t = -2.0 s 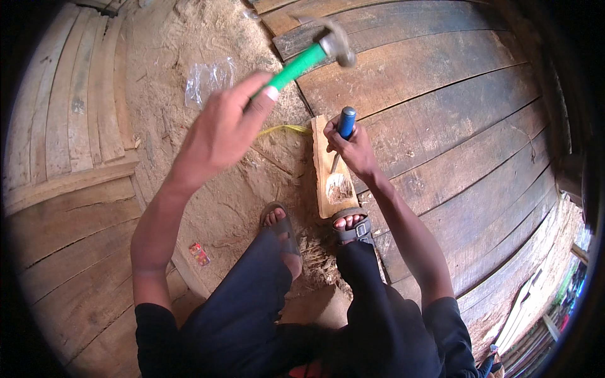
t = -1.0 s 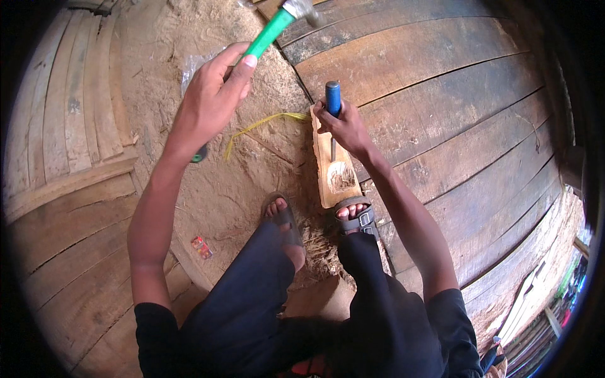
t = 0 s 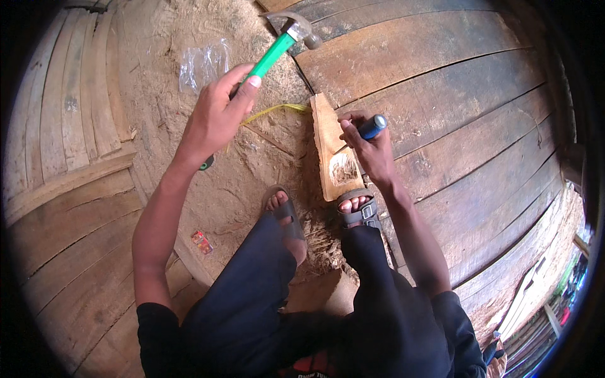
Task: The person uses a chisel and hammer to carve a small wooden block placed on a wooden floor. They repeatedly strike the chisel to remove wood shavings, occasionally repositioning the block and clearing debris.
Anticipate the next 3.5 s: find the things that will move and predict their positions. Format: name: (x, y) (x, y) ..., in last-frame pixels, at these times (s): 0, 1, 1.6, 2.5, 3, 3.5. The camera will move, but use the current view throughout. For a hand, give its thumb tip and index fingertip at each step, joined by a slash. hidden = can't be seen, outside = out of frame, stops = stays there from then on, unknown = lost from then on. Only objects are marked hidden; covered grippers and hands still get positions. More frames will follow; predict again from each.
claw hammer with green handle: (262, 68) (261, 65) (260, 63) (280, 59) (302, 95) (281, 68)
chisel with blue handle: (359, 136) (353, 124) (355, 126) (344, 123) stops
left hand: (257, 82)/(257, 69) (260, 78)/(259, 56) (257, 77)/(258, 52) (276, 83)/(278, 55) (279, 100)/(281, 76) (275, 89)/(277, 65)
right hand: (343, 122)/(341, 124) (333, 109)/(337, 116) (337, 110)/(339, 118) (323, 109)/(326, 114) (321, 106)/(325, 116) (318, 109)/(321, 115)

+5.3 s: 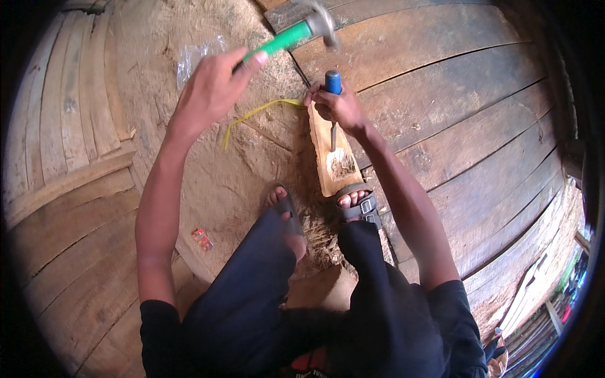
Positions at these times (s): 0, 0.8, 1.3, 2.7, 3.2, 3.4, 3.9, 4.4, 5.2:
claw hammer with green handle: (269, 48) (271, 60) (265, 51) (261, 42) (244, 36) (267, 44) (263, 72) (254, 53) (257, 54)
left hand: (264, 60)/(242, 82) (262, 61)/(242, 79) (260, 59)/(244, 77) (262, 58)/(243, 75) (259, 51)/(248, 67) (262, 57)/(246, 73) (254, 70)/(237, 86) (259, 68)/(242, 80) (252, 65)/(232, 83)

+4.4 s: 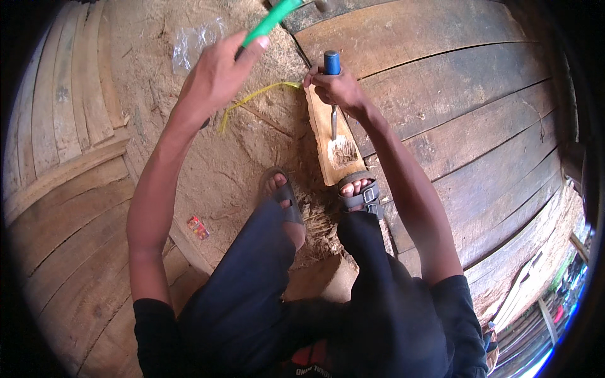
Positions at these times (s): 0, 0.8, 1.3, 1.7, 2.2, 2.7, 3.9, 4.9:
claw hammer with green handle: (259, 32) (263, 33) (278, 47) (266, 27) (280, 47) (278, 40) (268, 49) (248, 20)
left hand: (265, 47)/(245, 61) (257, 44)/(234, 63) (270, 57)/(246, 68) (270, 42)/(250, 63) (275, 49)/(255, 63) (276, 49)/(256, 63) (267, 48)/(249, 66) (273, 33)/(256, 50)

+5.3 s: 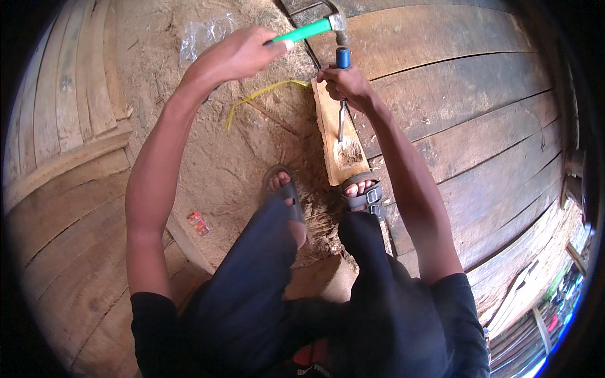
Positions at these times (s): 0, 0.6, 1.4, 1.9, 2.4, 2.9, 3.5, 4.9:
claw hammer with green handle: (285, 39) (280, 36) (276, 41) (277, 27) (260, 22) (258, 18) (265, 25) (252, 127)
chisel with blue handle: (342, 94) (339, 94) (340, 94) (340, 94) (341, 93) (341, 94) (341, 94) (381, 155)
left hand: (287, 44)/(266, 58) (282, 39)/(261, 52) (278, 44)/(256, 59) (277, 29)/(260, 49) (276, 33)/(263, 50) (283, 28)/(269, 39) (282, 32)/(268, 48) (254, 134)/(249, 149)
right hand: (320, 75)/(320, 79) (318, 76)/(316, 80) (319, 76)/(317, 80) (319, 77)/(317, 82) (320, 75)/(319, 79) (319, 76)/(321, 80) (321, 74)/(322, 79) (376, 153)/(393, 145)

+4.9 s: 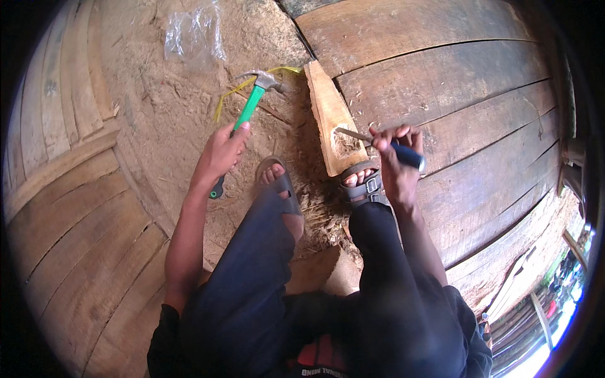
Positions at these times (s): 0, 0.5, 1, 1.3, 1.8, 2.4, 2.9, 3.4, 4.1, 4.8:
claw hammer with green handle: (244, 117) (242, 114) (242, 116) (243, 115) (215, 107) (257, 130) (230, 120) (235, 123) stops
chisel with blue handle: (383, 145) (362, 111) (364, 111) (356, 112) (336, 109) (335, 106) (376, 107) (367, 105) (366, 113) (363, 117)
left hand: (247, 124)/(241, 141) (244, 120)/(240, 139) (245, 122)/(241, 141) (243, 123)/(240, 142) (206, 130)/(221, 135) (241, 155)/(235, 127) (220, 147)/(224, 126) (225, 147)/(231, 126) unknown
right hand: (378, 142)/(396, 134) (349, 81)/(351, 99) (348, 86)/(351, 98) (335, 93)/(340, 98) (305, 104)/(309, 106) (306, 102)/(309, 101) (369, 84)/(383, 69) (354, 72)/(353, 83) (350, 92)/(343, 98) (345, 99)/(341, 103)

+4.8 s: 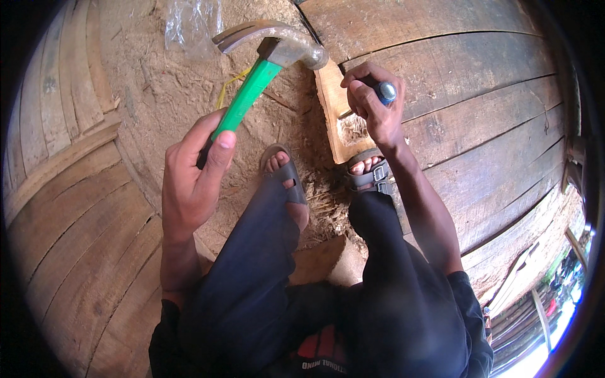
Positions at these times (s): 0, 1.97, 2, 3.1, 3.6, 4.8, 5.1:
claw hammer with green handle: (238, 108) (244, 83) (234, 78) (233, 86) (231, 91) (309, 98) (296, 98)
chisel with blue handle: (370, 102) (329, 77) (327, 76) (378, 96) (376, 96) (354, 92) (355, 93)
left hand: (227, 132)/(235, 111) (239, 104)/(237, 86) (237, 105)/(235, 88) (231, 105)/(231, 91) (234, 109)/(229, 93) (282, 128)/(290, 84) (270, 126)/(272, 83)
right hand: (351, 83)/(347, 88) (303, 76)/(304, 75) (301, 76)/(302, 74) (366, 80)/(359, 80) (363, 80)/(356, 80) (328, 79)/(326, 77) (328, 82)/(328, 80)

